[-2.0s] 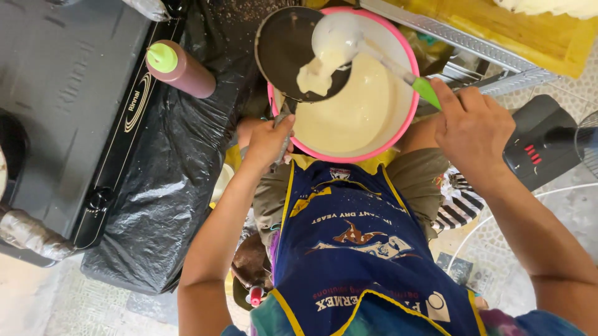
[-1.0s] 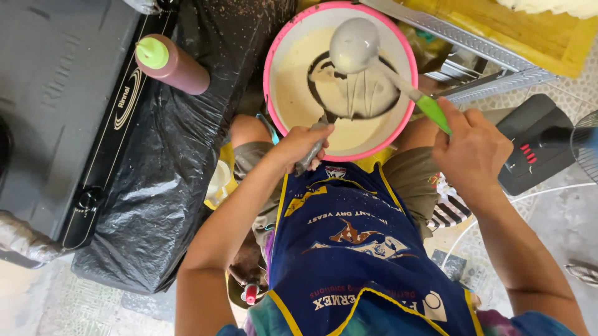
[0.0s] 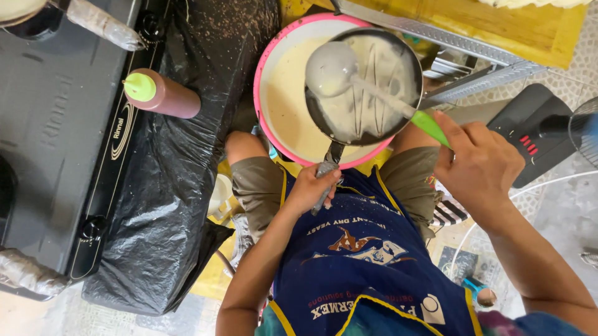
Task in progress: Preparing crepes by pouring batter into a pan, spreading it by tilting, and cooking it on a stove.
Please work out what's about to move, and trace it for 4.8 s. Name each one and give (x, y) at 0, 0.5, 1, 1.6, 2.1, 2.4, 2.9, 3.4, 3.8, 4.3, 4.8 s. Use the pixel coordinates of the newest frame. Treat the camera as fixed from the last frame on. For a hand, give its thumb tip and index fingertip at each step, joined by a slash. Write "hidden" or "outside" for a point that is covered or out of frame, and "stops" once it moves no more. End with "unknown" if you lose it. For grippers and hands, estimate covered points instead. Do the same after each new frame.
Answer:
black frying pan with wrapped handle: (364, 87) (300, 74) (294, 78) (323, 69) (334, 73) (358, 68) (375, 67) (363, 80) (341, 91) (322, 57) (278, 136)
ladle with green handle: (381, 97) (396, 100) (392, 109) (385, 109) (392, 105) (385, 101) (375, 94) (388, 101) (418, 105) (384, 130) (362, 162)
left hand: (339, 172)/(335, 180) (294, 156)/(277, 167) (294, 156)/(290, 168) (319, 147)/(316, 154) (325, 144)/(325, 158) (340, 150)/(334, 160) (350, 153)/(345, 157) (341, 140)/(337, 157) (314, 156)/(302, 166) (307, 154)/(302, 157) (302, 212)/(295, 223)
right hand: (454, 143)/(440, 111) (437, 137)/(438, 117) (434, 146)/(427, 130) (442, 161)/(440, 135) (434, 160)/(441, 135) (432, 154)/(434, 132) (422, 153)/(423, 130) (432, 159)/(440, 134) (441, 154)/(452, 134) (410, 164)/(410, 145) (381, 175)/(378, 162)

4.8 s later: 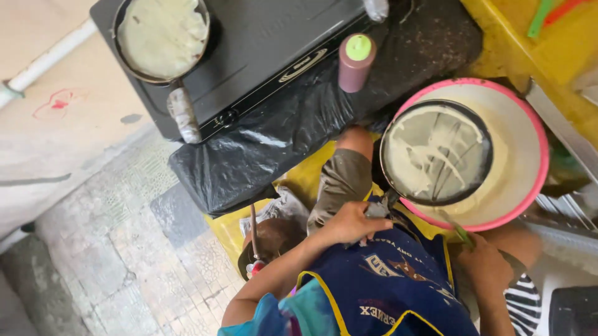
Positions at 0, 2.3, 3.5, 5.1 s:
black frying pan with wrapped handle: (436, 152) outside stops
black frying pan with wrapped handle: (376, 7) outside outside outside
ladle with green handle: (450, 224) (467, 231) stops
left hand: (391, 223)/(376, 227) (419, 100)/(392, 87) outside outside
right hand: (462, 247)/(464, 235) outside outside unknown

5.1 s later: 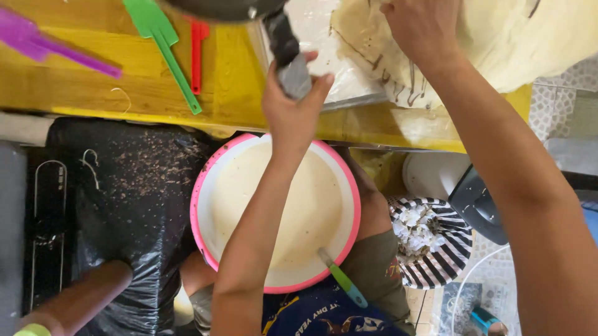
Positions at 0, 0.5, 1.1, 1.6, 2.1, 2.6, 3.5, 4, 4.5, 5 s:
black frying pan with wrapped handle: (224, 5) (57, 176) (49, 248) outside (135, 323) (257, 278) outside (212, 265) (237, 241) (242, 242)
ladle with green handle: (336, 273) (336, 273) (336, 273) (336, 273) (336, 273) (336, 273) (334, 271) (333, 270) (355, 263) (297, 299)
chocolate squeeze bottle with green cap: (77, 301) (77, 301) (77, 301) (77, 301) (144, 308) (314, 326) (98, 316) (85, 309) stops
left hand: (328, 76)/(311, 57) (241, 238)/(223, 227) (236, 319)/(232, 316) outside outside outside outside outside (234, 315)/(217, 327) (232, 298)/(235, 311)

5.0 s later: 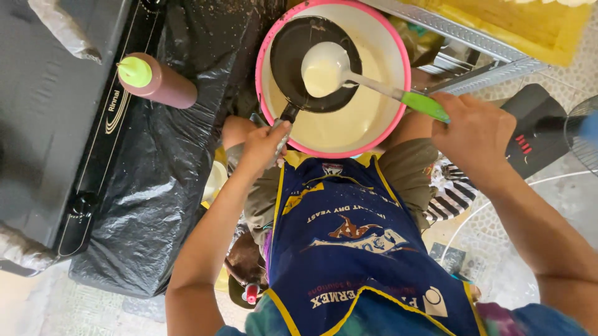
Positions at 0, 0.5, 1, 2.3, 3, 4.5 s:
black frying pan with wrapped handle: (315, 64) (297, 59) (341, 54) (357, 67) (342, 81) (279, 79)
black frying pan with wrapped handle: (14, 245) (14, 245) (14, 245) (14, 245) (14, 245) outside
ladle with green handle: (376, 87) (368, 48) (370, 75) (384, 69) (389, 124) hidden
left hand: (288, 122)/(284, 141) (283, 138)/(292, 150) (316, 117)/(319, 135) (320, 150)/(317, 164) (281, 139)/(273, 138) (261, 175)/(253, 169)
right hand: (447, 115)/(437, 93) (439, 103)/(430, 67) (429, 118)/(427, 91) (447, 122)/(442, 92) (426, 151)/(411, 132) outside/(24, 226)

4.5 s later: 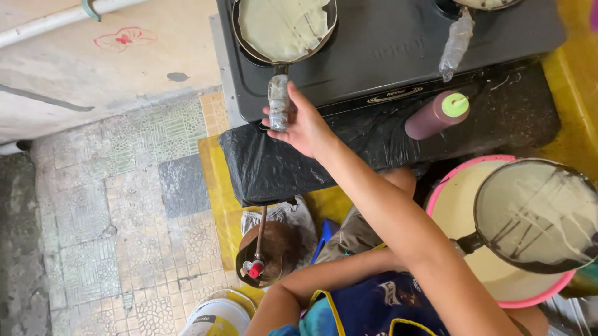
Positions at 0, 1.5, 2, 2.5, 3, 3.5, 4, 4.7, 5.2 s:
black frying pan with wrapped handle: (539, 215) hidden hidden hidden (312, 108) stops
black frying pan with wrapped handle: (284, 21) outside outside outside (584, 153) (341, 99) (478, 220) (508, 242) (319, 82)
chocolate squeeze bottle with green cap: (436, 116) (436, 116) (436, 116) (436, 116) (436, 116) (428, 115) (551, 304) outside (450, 126)
thin crepe with chocolate lines: (283, 21) outside outside outside outside hidden hidden hidden hidden
right hand: (285, 88)/(275, 96) outside outside outside (536, 273)/(474, 259) (414, 122)/(458, 94) (502, 274)/(537, 260) (523, 310)/(553, 309) (430, 130)/(480, 114)

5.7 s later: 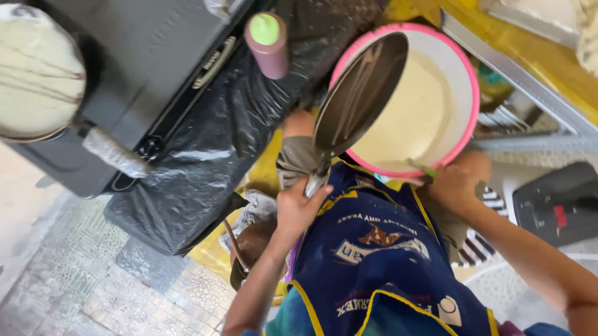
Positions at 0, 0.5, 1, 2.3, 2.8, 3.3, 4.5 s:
black frying pan with wrapped handle: (362, 91) (391, 84) (408, 77) (432, 101) (444, 104) (451, 106) (399, 86)
ladle with green handle: (422, 169) (501, 126) (486, 114) (497, 101) (548, 96) (516, 98) (427, 169)
left hand: (328, 188)/(311, 186) (340, 146)/(319, 148) (365, 124)/(349, 137) (394, 131)/(383, 150) (389, 166)/(381, 175) (393, 169)/(386, 179) (373, 154)/(369, 165)
right hand: (427, 176)/(436, 163) (537, 158)/(536, 147) (531, 167)/(531, 135) (520, 165)/(528, 136) (548, 173)/(563, 145) (531, 166)/(542, 139) (435, 186)/(442, 166)

